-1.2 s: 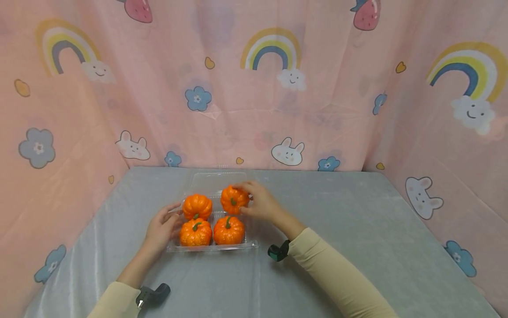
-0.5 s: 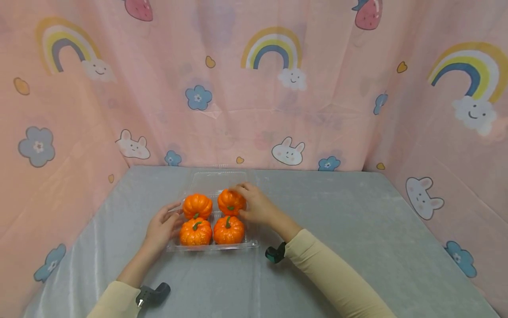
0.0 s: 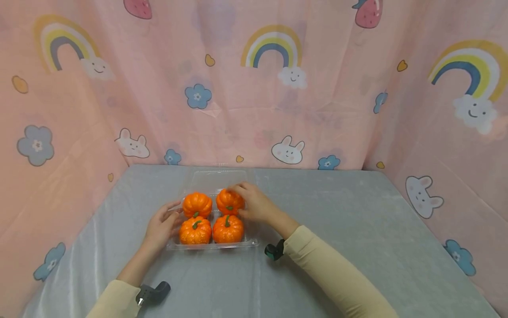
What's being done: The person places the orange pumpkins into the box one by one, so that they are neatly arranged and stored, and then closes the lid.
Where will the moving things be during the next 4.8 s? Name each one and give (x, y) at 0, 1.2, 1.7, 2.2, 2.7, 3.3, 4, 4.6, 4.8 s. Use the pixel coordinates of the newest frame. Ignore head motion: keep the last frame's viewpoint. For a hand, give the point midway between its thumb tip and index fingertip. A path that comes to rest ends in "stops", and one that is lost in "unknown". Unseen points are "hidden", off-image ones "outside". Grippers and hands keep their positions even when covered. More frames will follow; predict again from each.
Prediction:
clear plastic box's hinged lid: (219, 182) (219, 182) (219, 182) (219, 182) (219, 182) (218, 181) (218, 179) (218, 173) (219, 169)
right hand: (240, 201) (235, 201) (253, 186) stops

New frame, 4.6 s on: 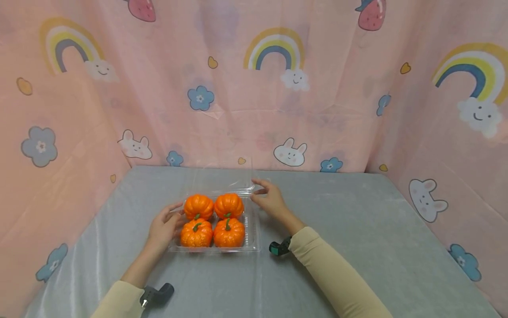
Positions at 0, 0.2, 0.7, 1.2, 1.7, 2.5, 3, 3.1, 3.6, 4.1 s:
clear plastic box's hinged lid: (221, 175) (221, 171) (220, 166) (219, 163) (217, 167) (216, 180) (215, 203) (215, 209) (215, 218) (215, 220)
left hand: (189, 207) (189, 207) (189, 208) (189, 208) (189, 207) (179, 207) (177, 208) (176, 209) (181, 220) (182, 225)
right hand: (259, 188) (258, 187) (259, 188) (262, 185) (261, 187) (267, 195) (268, 201) (267, 203) (267, 215) (264, 230)

